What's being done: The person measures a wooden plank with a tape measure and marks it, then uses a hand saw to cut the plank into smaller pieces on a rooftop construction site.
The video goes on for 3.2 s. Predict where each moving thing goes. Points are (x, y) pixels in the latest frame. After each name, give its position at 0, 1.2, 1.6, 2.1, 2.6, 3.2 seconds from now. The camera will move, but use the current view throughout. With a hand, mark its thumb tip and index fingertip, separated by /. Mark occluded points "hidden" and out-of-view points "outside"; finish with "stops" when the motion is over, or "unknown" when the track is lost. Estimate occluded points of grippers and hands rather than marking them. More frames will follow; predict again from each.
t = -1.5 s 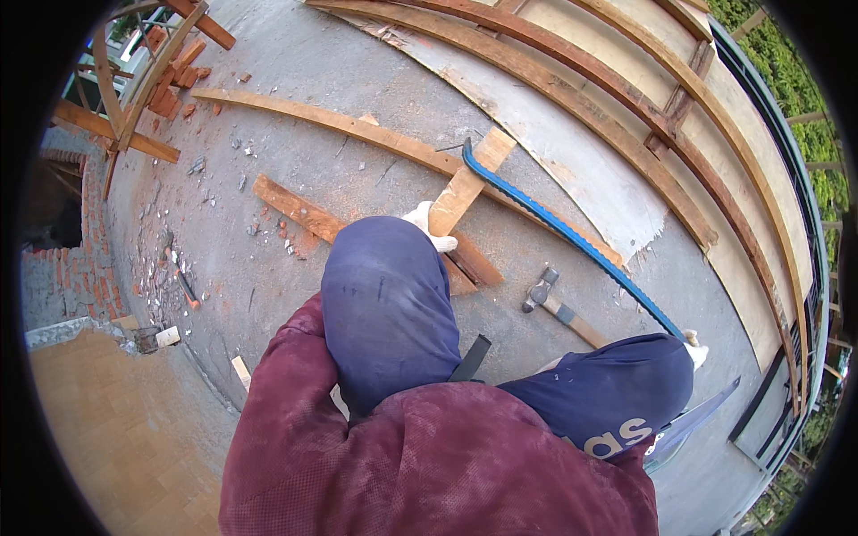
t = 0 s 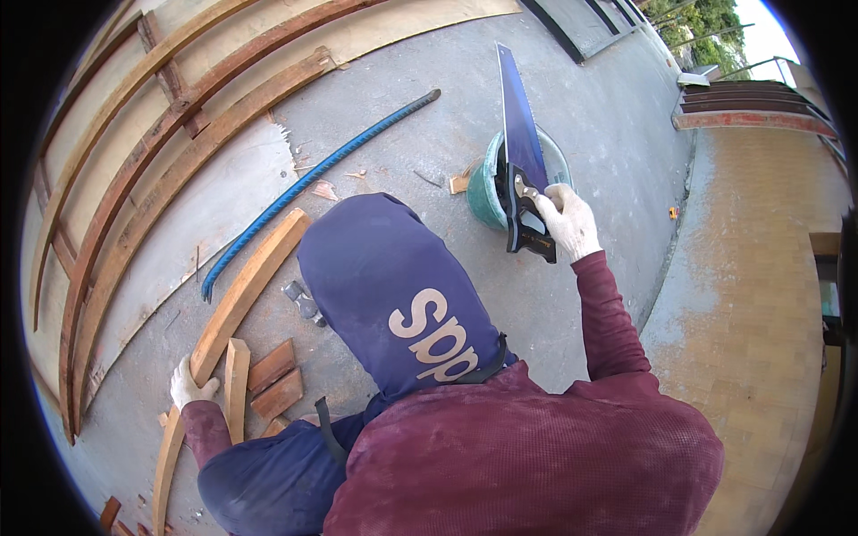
blue hand saw: (523, 147) (539, 69) (535, 146) stops
long wooden plank: (204, 362) (206, 387) stops
left hand: (211, 386)/(186, 358) (175, 397)/(163, 373) (109, 321)/(108, 295) outside/(278, 528) (118, 334)/(130, 306) (628, 247)/(592, 241)
right hand: (532, 202)/(543, 191) (535, 122)/(549, 83) (529, 232)/(545, 196) (579, 451)/(569, 436) (615, 444)/(604, 428) (708, 330)/(697, 323)

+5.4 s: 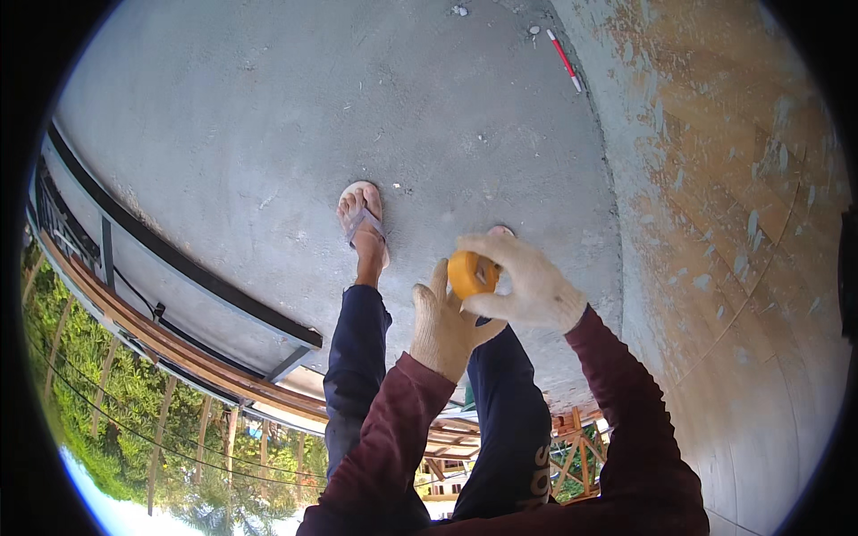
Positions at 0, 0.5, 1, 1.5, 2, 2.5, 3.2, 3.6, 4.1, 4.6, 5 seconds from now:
yellow tape measure: (472, 275) (462, 310) (422, 335) (202, 334) (285, 396) (475, 467) (580, 479) (578, 477) (567, 475) (577, 480) (589, 472)
red pencil: (563, 60) (563, 47) (514, 269) (457, 481) (457, 463) (481, 442) hidden hidden hidden hidden hidden
left hand: (428, 276)/(447, 262) (474, 312)/(477, 281) (425, 331)/(439, 323) (225, 328)/(224, 329) (346, 430)/(325, 416) (560, 461)/(547, 452) (587, 495)/(577, 495) (586, 488)/(579, 482) (571, 484)/(566, 478) (581, 495)/(574, 487) (586, 485)/(585, 478)
right hand: (477, 282)/(469, 231) (560, 67)/(573, 67) (509, 287)/(509, 282) (445, 479)/(447, 470) (447, 465)/(449, 457) (468, 453)/(463, 449) (547, 500)/(547, 489) (574, 505)/(574, 491) (572, 493)/(567, 492) (576, 495)/(574, 486) (587, 487)/(588, 479)

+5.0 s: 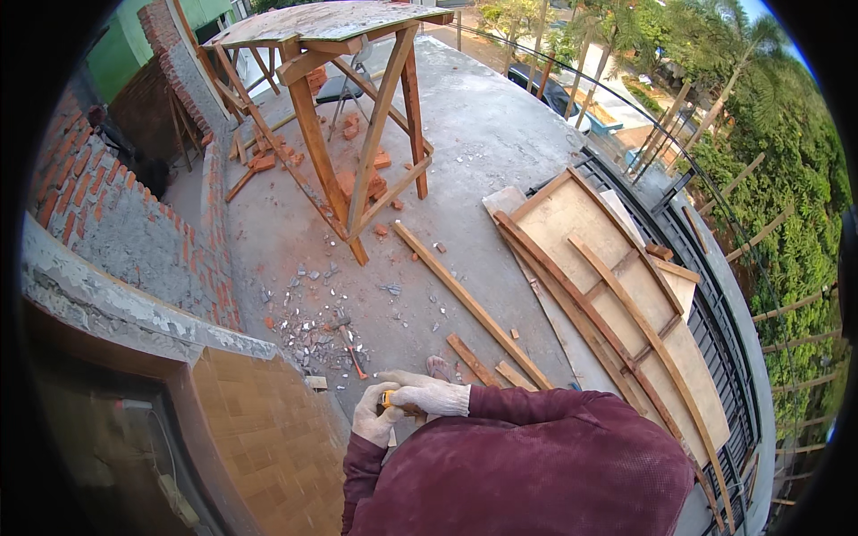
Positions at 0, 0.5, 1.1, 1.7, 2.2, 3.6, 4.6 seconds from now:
yellow tape measure: (386, 399) (358, 343) (369, 234) (317, 205) (296, 195) (187, 140) (192, 113)
left hand: (403, 410)/(396, 387) (348, 344)/(358, 346) (205, 262)/(211, 263) (254, 214)/(260, 223) (253, 249)/(257, 262) (158, 158)/(165, 158) (142, 187)/(147, 186)
right hand: (391, 397)/(380, 380) (347, 339)/(345, 325) (364, 248)/(361, 250) (312, 206)/(316, 212) (291, 195)/(293, 202) (183, 141)/(185, 146) (217, 115)/(219, 117)

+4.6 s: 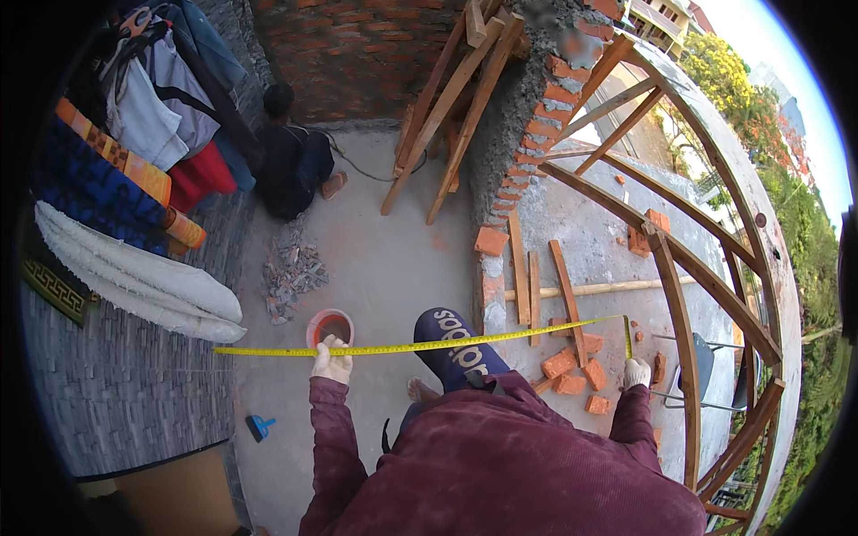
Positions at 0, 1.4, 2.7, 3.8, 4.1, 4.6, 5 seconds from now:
yellow tape measure: (631, 367) (381, 88) (532, 115) (550, 92) (549, 88) (489, 148) (383, 222)
left hand: (316, 344)/(328, 336) (236, 53)/(244, 57) (225, 61)/(233, 61) (223, 57)/(231, 56) (223, 57)/(229, 58) (256, 45)/(260, 47) (395, 98)/(399, 110)
right hand: (629, 360)/(625, 357) (544, 181)/(556, 182) (530, 103)/(532, 110) (545, 72)/(547, 78) (545, 72)/(547, 78) (493, 179)/(493, 188) (384, 251)/(385, 253)

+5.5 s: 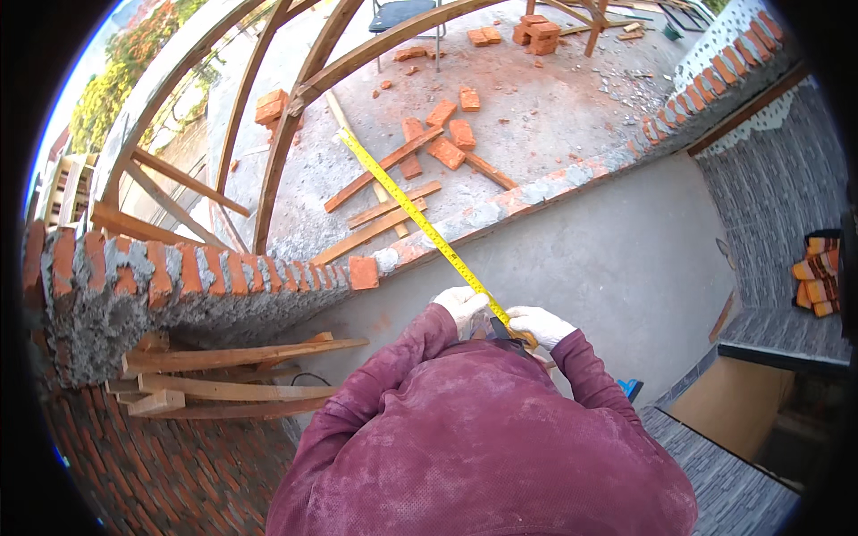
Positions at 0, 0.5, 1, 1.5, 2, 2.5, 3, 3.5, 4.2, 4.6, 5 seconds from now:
yellow tape measure: (523, 338) (580, 321) (598, 216) (620, 213) (629, 151) (641, 127) (660, 51) (658, 29) (647, 16) (666, 23) (663, 11)
left hand: (487, 302)/(491, 302) (797, 388)/(798, 402) (699, 139)/(703, 152) (444, 151)/(434, 158) (543, 103)/(537, 112) (542, 75)/(535, 83) (625, 40)/(623, 48) (652, 23)/(660, 33) (652, 13)/(652, 20) (667, 22)/(666, 28) (660, 9)/(666, 15)
right hand: (514, 324)/(503, 322) (573, 344)/(568, 347) (598, 279)/(591, 281) (620, 204)/(614, 208) (635, 141)/(627, 146) (648, 120)/(641, 122) (661, 43)/(655, 48) (657, 18)/(656, 26) (667, 30)/(664, 33) (675, 27)/(676, 30) (686, 20)/(689, 23)

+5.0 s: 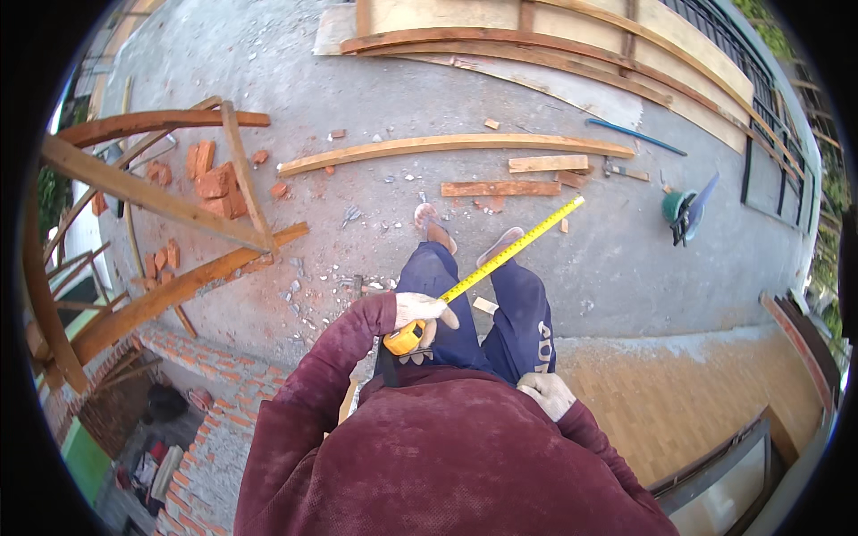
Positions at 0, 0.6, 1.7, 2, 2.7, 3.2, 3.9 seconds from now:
yellow tape measure: (405, 338) (477, 228) (535, 153) (577, 165) (480, 148) (424, 162) (510, 160)
long wooden plank: (456, 141) (454, 141) (443, 152) (421, 148) (397, 181) (386, 195) (386, 195)
left hand: (442, 306)/(448, 329) (459, 202)/(474, 206) (411, 99)/(410, 85) (438, 153)/(432, 131) (403, 178)/(399, 169) (395, 173)/(390, 175) (345, 179)/(342, 181)
right hand: (519, 386)/(518, 392) (501, 146)/(501, 136) (532, 141)/(525, 135) (573, 158)/(567, 155) (469, 150)/(468, 147) (421, 171)/(420, 166) (512, 161)/(510, 157)

